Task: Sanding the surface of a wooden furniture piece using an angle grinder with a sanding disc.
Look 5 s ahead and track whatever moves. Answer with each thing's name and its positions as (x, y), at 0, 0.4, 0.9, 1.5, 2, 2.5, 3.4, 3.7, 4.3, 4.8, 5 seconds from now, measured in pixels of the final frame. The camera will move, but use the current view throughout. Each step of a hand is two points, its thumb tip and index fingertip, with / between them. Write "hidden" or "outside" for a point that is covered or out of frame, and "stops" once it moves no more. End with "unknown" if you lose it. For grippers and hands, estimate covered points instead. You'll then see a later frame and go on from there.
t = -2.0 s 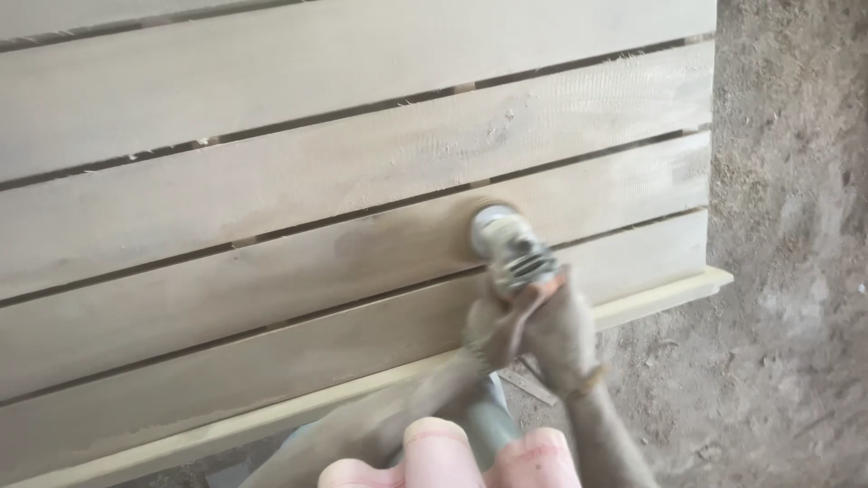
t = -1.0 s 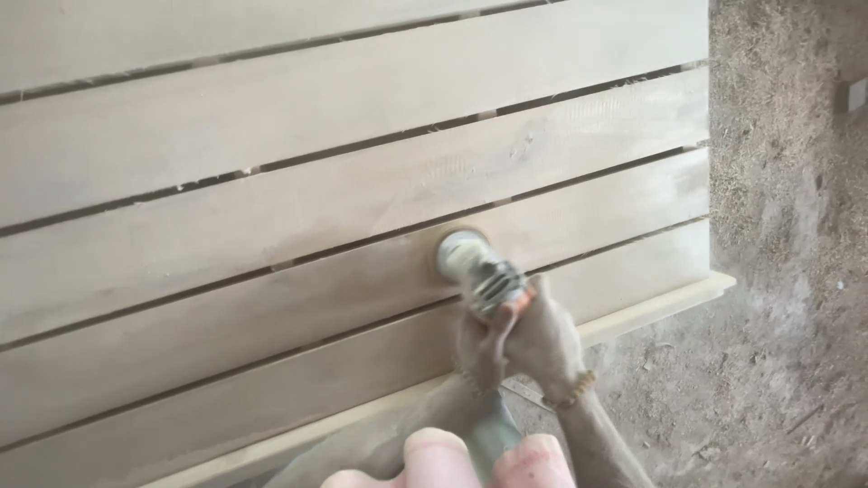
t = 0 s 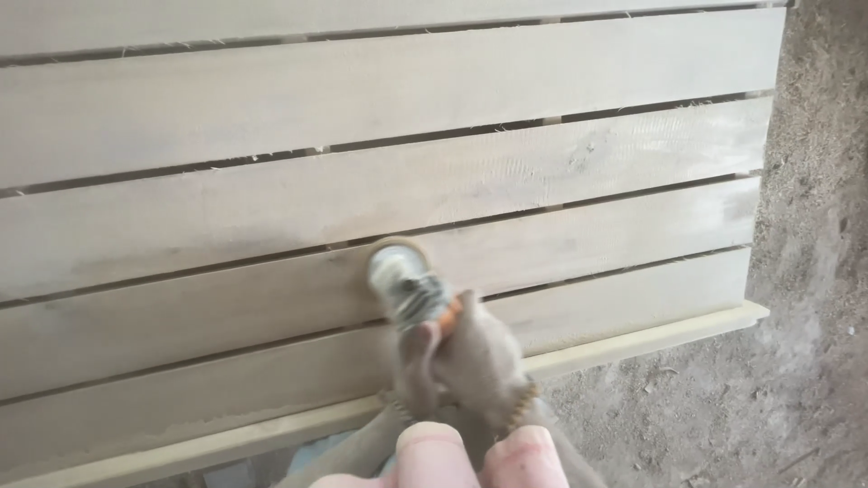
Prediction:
orange and silver angle grinder: (414, 293) (532, 270) (547, 272) (541, 277) (690, 246) (670, 248) (713, 244) (724, 248) (706, 250) (746, 236) (764, 228)
left hand: (426, 325)/(441, 301) (544, 306)/(555, 293) (574, 292)/(569, 275) (646, 292)/(636, 280) (730, 282)/(704, 255) (706, 268)/(695, 258) (774, 257)/(730, 248) (777, 260)/(732, 250) (737, 271)/(700, 258) (806, 252)/(756, 242) (814, 249)/(747, 239)
right hand: (495, 311)/(525, 298) (516, 316)/(547, 303) (554, 309)/(585, 296) (597, 296)/(608, 282) (684, 278)/(704, 269) (673, 288)/(693, 272) (714, 277)/(737, 262) (726, 273)/(740, 262) (718, 274)/(720, 260) (737, 268)/(758, 254) (755, 249)/(769, 243)

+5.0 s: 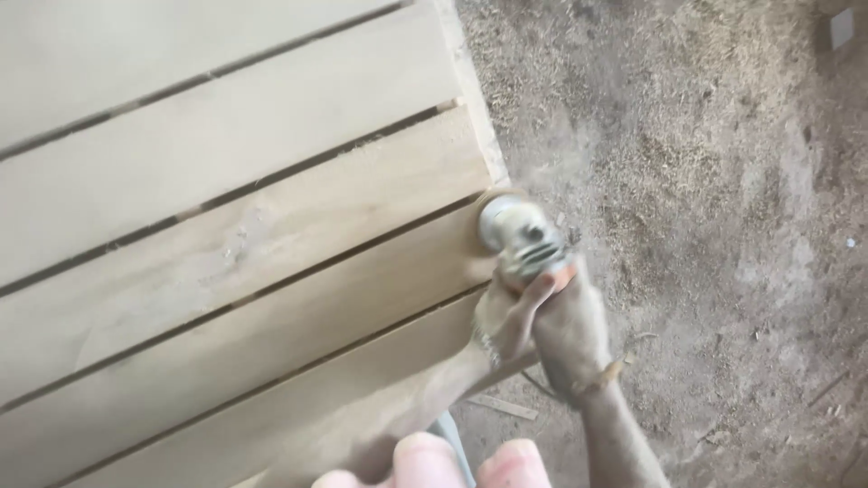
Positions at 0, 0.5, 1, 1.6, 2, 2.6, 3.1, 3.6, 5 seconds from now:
orange and silver angle grinder: (530, 248) (414, 315) (501, 288) (444, 309) (484, 296) (298, 380) (408, 329) (309, 360) (420, 302)
left hand: (552, 279)/(535, 255) (437, 349)/(458, 320) (526, 311)/(519, 296) (455, 347)/(459, 325) (492, 335)/(481, 309) (308, 417)/(337, 381) (413, 372)/(419, 337) (326, 403)/(348, 365) (429, 329)/(444, 296)
right hand: (522, 276)/(548, 260) (430, 348)/(458, 326) (489, 322)/(514, 304) (440, 347)/(474, 325) (464, 334)/(500, 314) (360, 395)/(385, 359) (394, 369)/(424, 344) (331, 402)/(362, 363) (418, 338)/(447, 311)

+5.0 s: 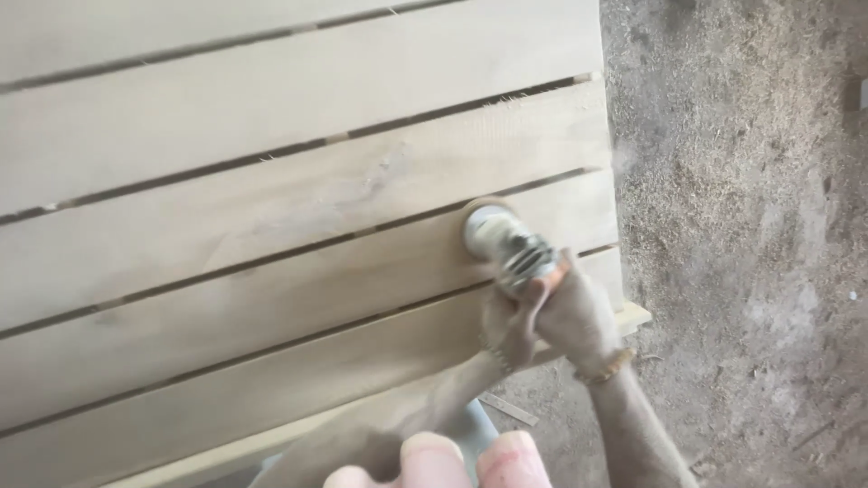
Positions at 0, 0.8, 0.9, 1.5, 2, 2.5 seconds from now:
orange and silver angle grinder: (518, 255) (615, 220) (599, 219) (210, 357) (510, 255) (481, 269)
left hand: (540, 274)/(538, 254) (642, 247)/(613, 245) (618, 248)/(594, 239) (214, 394)/(279, 338) (528, 287)/(530, 276) (295, 318)/(267, 270)
right hand: (513, 289)/(539, 268) (587, 248)/(601, 239) (564, 250)/(584, 235) (301, 371)/(332, 336) (497, 286)/(513, 260) (463, 313)/(492, 275)

